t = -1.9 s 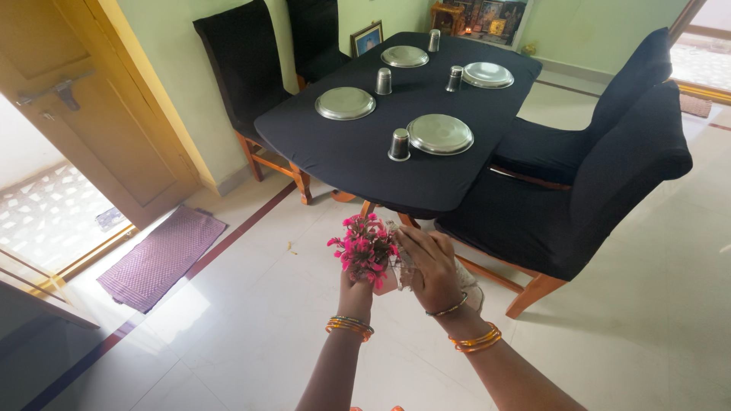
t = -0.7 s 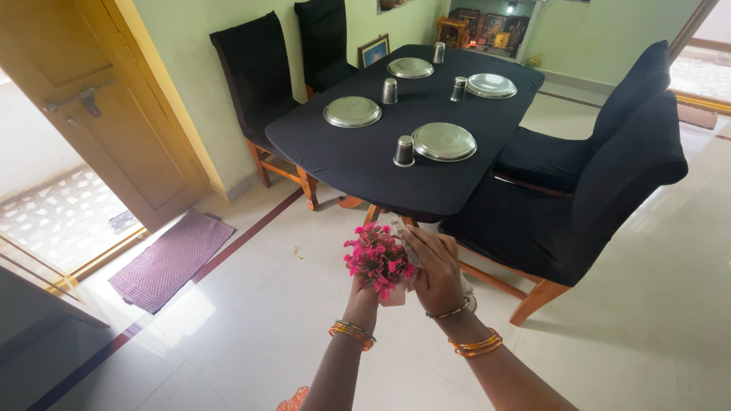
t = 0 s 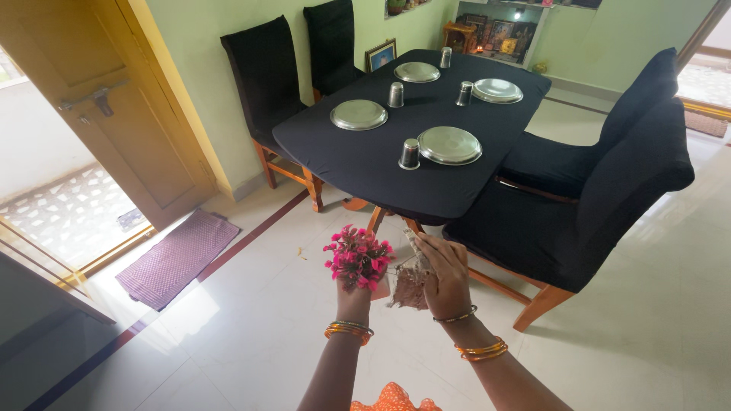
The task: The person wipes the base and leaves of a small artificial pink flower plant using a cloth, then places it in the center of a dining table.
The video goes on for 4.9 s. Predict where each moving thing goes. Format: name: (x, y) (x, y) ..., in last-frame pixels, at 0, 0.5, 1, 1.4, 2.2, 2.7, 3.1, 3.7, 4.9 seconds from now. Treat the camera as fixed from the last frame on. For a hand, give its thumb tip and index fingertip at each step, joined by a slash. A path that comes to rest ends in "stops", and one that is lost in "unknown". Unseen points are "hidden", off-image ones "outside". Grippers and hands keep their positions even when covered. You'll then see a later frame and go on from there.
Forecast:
pink artificial flower plant in white pot: (360, 259) (362, 265) (364, 261) (370, 255) (352, 250) (356, 247) (347, 249) (343, 251) (366, 242)
frayed beige patterned cloth: (412, 279) (404, 286) (398, 293) (405, 300) (400, 312) (402, 308) (399, 299) (422, 282) (415, 315)
left hand: (382, 266)/(372, 246) (397, 271)/(380, 245) (384, 273)/(380, 253) (385, 277)/(377, 257) (377, 274)/(348, 258) (372, 279)/(337, 253) (370, 274)/(337, 260) (362, 278)/(334, 266) (383, 269)/(364, 251)
right hand: (438, 267)/(419, 237) (417, 265)/(401, 251) (396, 280)/(395, 247) (411, 266)/(411, 247) (397, 284)/(395, 269) (403, 283)/(403, 265) (414, 277)/(408, 261) (444, 251)/(444, 239) (380, 309)/(400, 238)

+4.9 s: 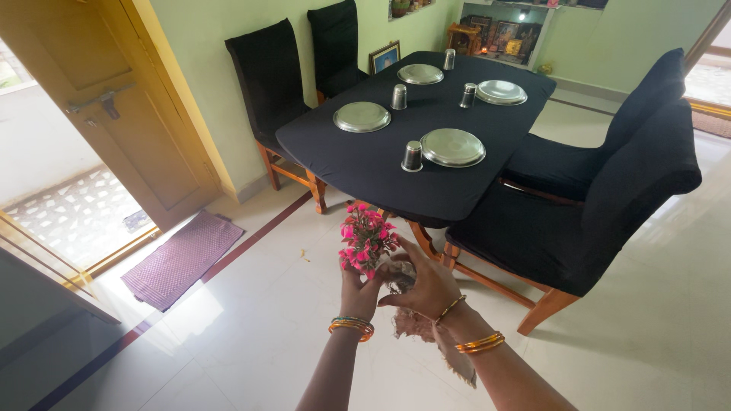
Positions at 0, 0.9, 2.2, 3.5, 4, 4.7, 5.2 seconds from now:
pink artificial flower plant in white pot: (367, 241) (369, 251) (358, 240) (378, 233) (388, 203) (374, 180) (373, 171)
frayed beige patterned cloth: (416, 312) (399, 322) (393, 315) (406, 284) (412, 252) (379, 212) (379, 179)
left hand: (383, 268)/(364, 250) (375, 271)/(358, 250) (373, 263)/(345, 244) (391, 254)/(366, 230) (396, 225)/(379, 209) (380, 204)/(359, 176) (377, 192)/(366, 172)
right hand: (380, 307)/(399, 237) (393, 288)/(387, 287) (396, 276)/(386, 252) (407, 266)/(394, 224) (415, 229)/(403, 194) (380, 188)/(368, 157) (380, 168)/(381, 154)

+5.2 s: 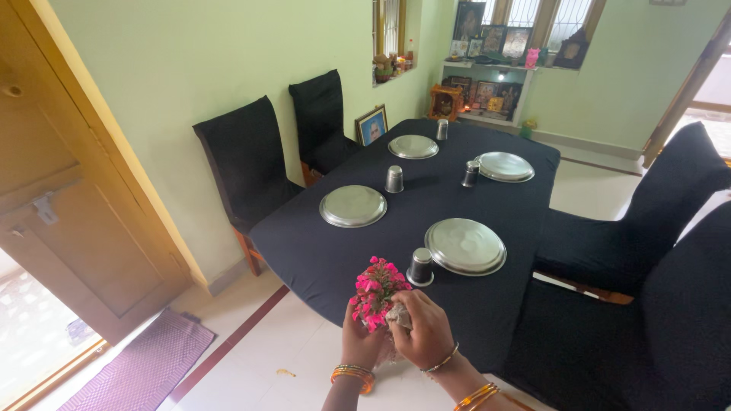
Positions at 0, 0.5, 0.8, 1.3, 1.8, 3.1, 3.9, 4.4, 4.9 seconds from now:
pink artificial flower plant in white pot: (379, 293) (376, 271) (383, 264) (372, 261) (355, 268) (379, 267) (404, 271) (399, 275) (410, 275)
frayed beige patterned cloth: (395, 333) (442, 278) (444, 258) (421, 251) (376, 286) (406, 307) (442, 318) (443, 336) (445, 336)
left hand: (387, 322)/(371, 294) (390, 293)/(374, 274) (394, 292)/(381, 272) (379, 287)/(368, 272) (379, 295)/(368, 268) (395, 295)/(389, 270) (421, 298)/(412, 277) (422, 298)/(409, 278) (429, 297)/(403, 273)
right hand: (395, 316)/(395, 298) (420, 289)/(422, 269) (405, 301)/(403, 280) (412, 276)/(414, 258) (389, 285)/(389, 268) (401, 292)/(394, 287) (454, 300)/(448, 295) (461, 317)/(473, 288) (459, 341)/(476, 301)

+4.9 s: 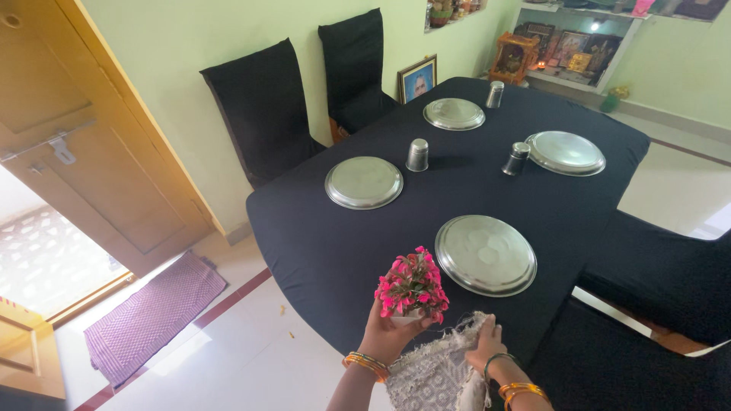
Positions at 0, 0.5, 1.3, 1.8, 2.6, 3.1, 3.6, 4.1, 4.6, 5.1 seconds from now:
pink artificial flower plant in white pot: (411, 289) (430, 285) (433, 265) (404, 240) (407, 221) (458, 211) (475, 204) (468, 196) (485, 189) (496, 186)
frayed beige patterned cloth: (440, 368) (471, 347) (471, 347) (471, 347) (471, 347) (471, 347) hidden hidden hidden hidden
left hand: (427, 322)/(405, 283) (441, 317)/(419, 280) (429, 299)/(418, 269) (402, 274)/(405, 260) (407, 260)/(411, 243) (451, 248)/(454, 236) (468, 242)/(471, 231) (467, 233)/(468, 224) (475, 223)/(481, 215) (478, 219)/(490, 211)
right hand: (467, 352)/(496, 312) (442, 321)/(441, 286) (428, 303)/(429, 279) (400, 282)/(406, 260) (407, 263)/(419, 246) (449, 246)/(463, 236) (468, 240)/(484, 231) (469, 233)/(480, 226) (485, 223)/(494, 218) (497, 220)/(505, 220)

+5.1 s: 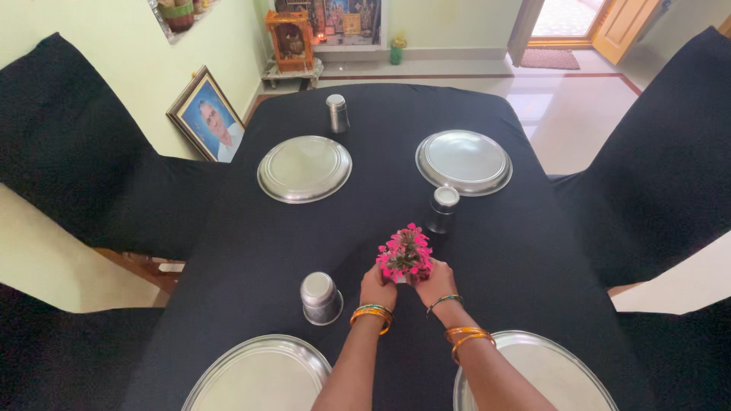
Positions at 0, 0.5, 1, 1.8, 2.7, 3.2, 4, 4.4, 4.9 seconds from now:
pink artificial flower plant in white pot: (404, 256) (403, 252) (400, 249) (388, 257) stops
round steel plate: (258, 397) (258, 397) (258, 397) (258, 397) (258, 397) outside stops
steel tumbler: (321, 298) (321, 298) (321, 298) (321, 298) (321, 298) (321, 298) (321, 298) (321, 298) (295, 304)
left hand: (387, 279)/(393, 261) (390, 278)/(392, 259) (388, 280)/(382, 255) (356, 349)/(343, 318) outside/(309, 384) outside/(255, 398) outside/(266, 399) outside/(265, 402) outside/(287, 403)
right hand: (408, 271)/(414, 264) (407, 272)/(412, 265) (409, 282)/(414, 256) (381, 324)/(393, 297) (354, 377)/(366, 339) (326, 404)/(344, 348) outside/(321, 374) (330, 347)/(350, 304) (324, 302)/(324, 263)

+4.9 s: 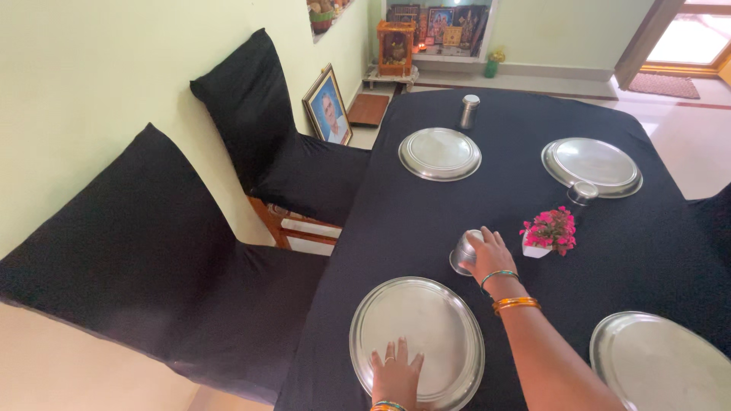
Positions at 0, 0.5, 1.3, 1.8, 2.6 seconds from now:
steel tumbler: (467, 252) (461, 254) (465, 268) (477, 254) (477, 254)
left hand: (433, 404)/(420, 350) (415, 369)/(415, 358) outside/(417, 355) (427, 405)/(420, 347) (476, 407)/(471, 344)
right hand: (464, 266)/(467, 232) (463, 258)/(460, 233) (468, 268)/(464, 248) (477, 302)/(488, 263) (608, 393)/(614, 362)

